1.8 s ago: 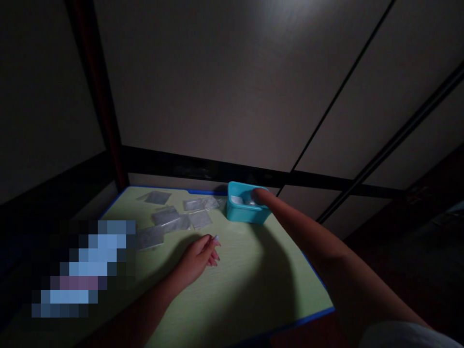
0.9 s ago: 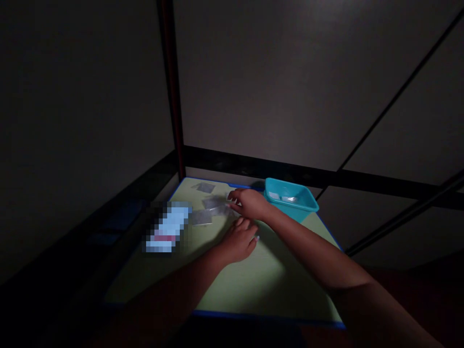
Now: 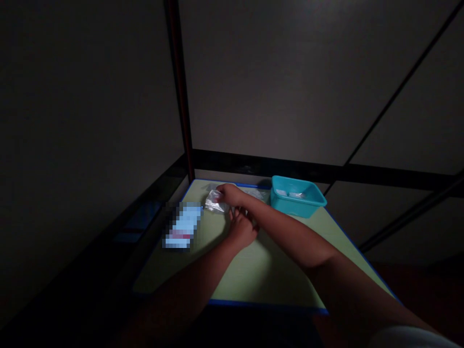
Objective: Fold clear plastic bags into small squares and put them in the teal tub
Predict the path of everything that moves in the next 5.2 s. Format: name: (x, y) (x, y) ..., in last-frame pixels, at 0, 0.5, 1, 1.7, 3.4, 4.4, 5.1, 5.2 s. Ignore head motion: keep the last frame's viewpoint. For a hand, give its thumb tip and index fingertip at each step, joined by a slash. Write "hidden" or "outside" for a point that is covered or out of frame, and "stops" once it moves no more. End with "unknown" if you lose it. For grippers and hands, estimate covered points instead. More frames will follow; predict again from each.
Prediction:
clear plastic bag: (215, 201) (264, 219) (264, 221) (265, 222) (273, 234) (281, 244) (281, 240) (279, 244)
left hand: (258, 224)/(254, 207) (258, 212)/(261, 217) (263, 220)/(258, 226) (264, 221)/(263, 225) (247, 204)/(251, 207) (270, 237)/(271, 231) (276, 245)/(270, 253) (275, 249)/(270, 253)
right hand: (217, 202)/(217, 200) (267, 216)/(270, 217) (270, 221)/(267, 209) (272, 224)/(262, 216) (275, 233)/(273, 234) (275, 238)/(276, 239) (275, 223)/(278, 230) (275, 223)/(280, 231)

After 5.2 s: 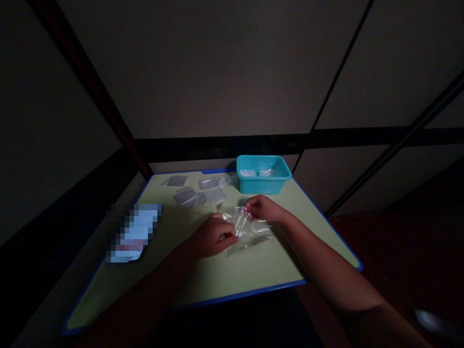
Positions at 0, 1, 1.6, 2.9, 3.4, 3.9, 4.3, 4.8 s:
clear plastic bag: (245, 230) (242, 244) (240, 252) (232, 261) (226, 250) (226, 251) (220, 252) (220, 253)
left hand: (239, 238)/(235, 242) (232, 221)/(237, 225) (244, 263)/(246, 226) (243, 244)/(251, 239) (232, 237)/(239, 221) (236, 245)/(236, 213) (234, 267)/(236, 218) (232, 232)/(222, 194)
right hand: (241, 209)/(248, 215) (237, 206)/(241, 211) (243, 198)/(246, 204) (232, 296)/(238, 284) (227, 286)/(235, 278) (241, 219)/(241, 223) (245, 241)/(250, 250) (230, 233)/(225, 211)

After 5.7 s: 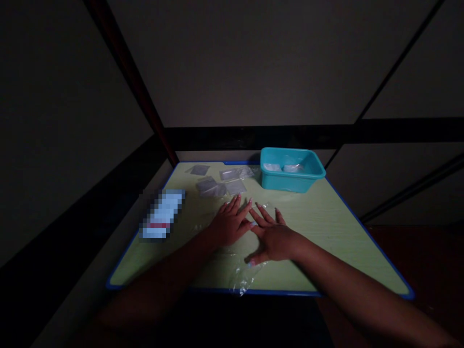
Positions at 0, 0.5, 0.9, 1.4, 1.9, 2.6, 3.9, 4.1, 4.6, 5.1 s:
clear plastic bag: (236, 244) (238, 243) (237, 242) (240, 238) (240, 240) (243, 241) (244, 237) (243, 236) (248, 235) (247, 235)
left hand: (252, 224)/(251, 201) (246, 218)/(242, 197) (236, 200)/(232, 185) (225, 194)/(217, 195) (232, 202)/(223, 194) (241, 200)/(236, 203) (243, 234)/(239, 230) (242, 231)/(235, 233) (245, 235)/(238, 237) (244, 231)/(244, 227)
right hand: (249, 265)/(242, 220) (247, 243)/(246, 204) (252, 250)/(248, 204) (256, 237)/(252, 199) (261, 251)/(252, 207) (295, 307)/(273, 295) (266, 254)/(250, 246) (266, 249)/(250, 241) (268, 248)/(273, 247) (273, 252)/(276, 251)

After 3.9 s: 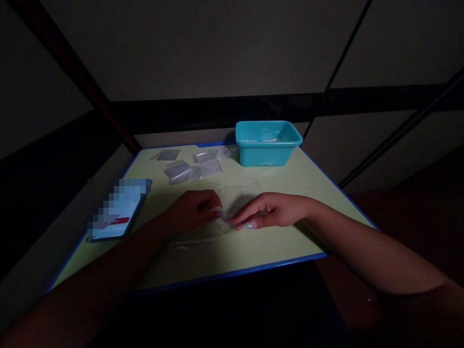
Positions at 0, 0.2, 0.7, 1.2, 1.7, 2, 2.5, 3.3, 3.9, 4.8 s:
left hand: (222, 213)/(217, 211) (220, 211)/(214, 216) (224, 215)/(218, 219) (223, 211)/(224, 208) (240, 269)/(256, 226) (237, 262)/(250, 213) (225, 219)/(224, 192) (243, 270)/(255, 226) (218, 209)/(216, 187) (219, 219)/(216, 187)
right hand: (249, 229)/(230, 225) (248, 224)/(230, 219) (251, 223)/(256, 222) (257, 228)/(260, 226) (259, 212)/(262, 216) (251, 206)/(259, 209) (246, 214)/(252, 221) (249, 215)/(264, 223) (253, 222)/(265, 223) (250, 240)/(231, 194)

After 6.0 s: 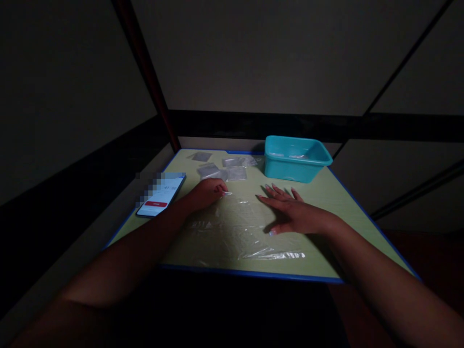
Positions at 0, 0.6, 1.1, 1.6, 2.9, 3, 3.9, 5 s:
clear plastic bag: (240, 229) (241, 231) (241, 230) (242, 231) (242, 228) (242, 228) (244, 225) (248, 222)
left hand: (223, 193)/(225, 194) (230, 208)/(228, 210) (234, 199)/(236, 186) (238, 228)/(247, 190) (227, 190)/(222, 170) (224, 189)/(218, 168) (222, 182)/(218, 166) (240, 229)/(241, 190)

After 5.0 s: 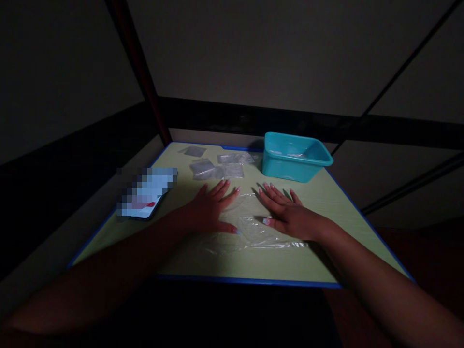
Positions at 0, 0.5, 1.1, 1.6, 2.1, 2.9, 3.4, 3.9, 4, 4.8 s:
clear plastic bag: (245, 223) (245, 222) (243, 220) (245, 220) (247, 214) (243, 209) (241, 208) (252, 205) stops
left hand: (237, 231)/(238, 189) (235, 191)/(236, 173) (233, 192)/(235, 171) (248, 232)/(253, 207) (242, 233)/(257, 206) (230, 185)/(216, 203) (227, 199)/(223, 201) (224, 193)/(221, 197) (225, 193)/(222, 196) (224, 189)/(221, 193)
right hand: (263, 222)/(257, 191) (299, 289)/(260, 260) (305, 294)/(260, 255) (303, 284)/(260, 247) (280, 240)/(257, 219) (274, 225)/(256, 212) (275, 226)/(255, 203) (281, 208)/(277, 204) (281, 207)/(279, 203) (280, 200)/(285, 203)

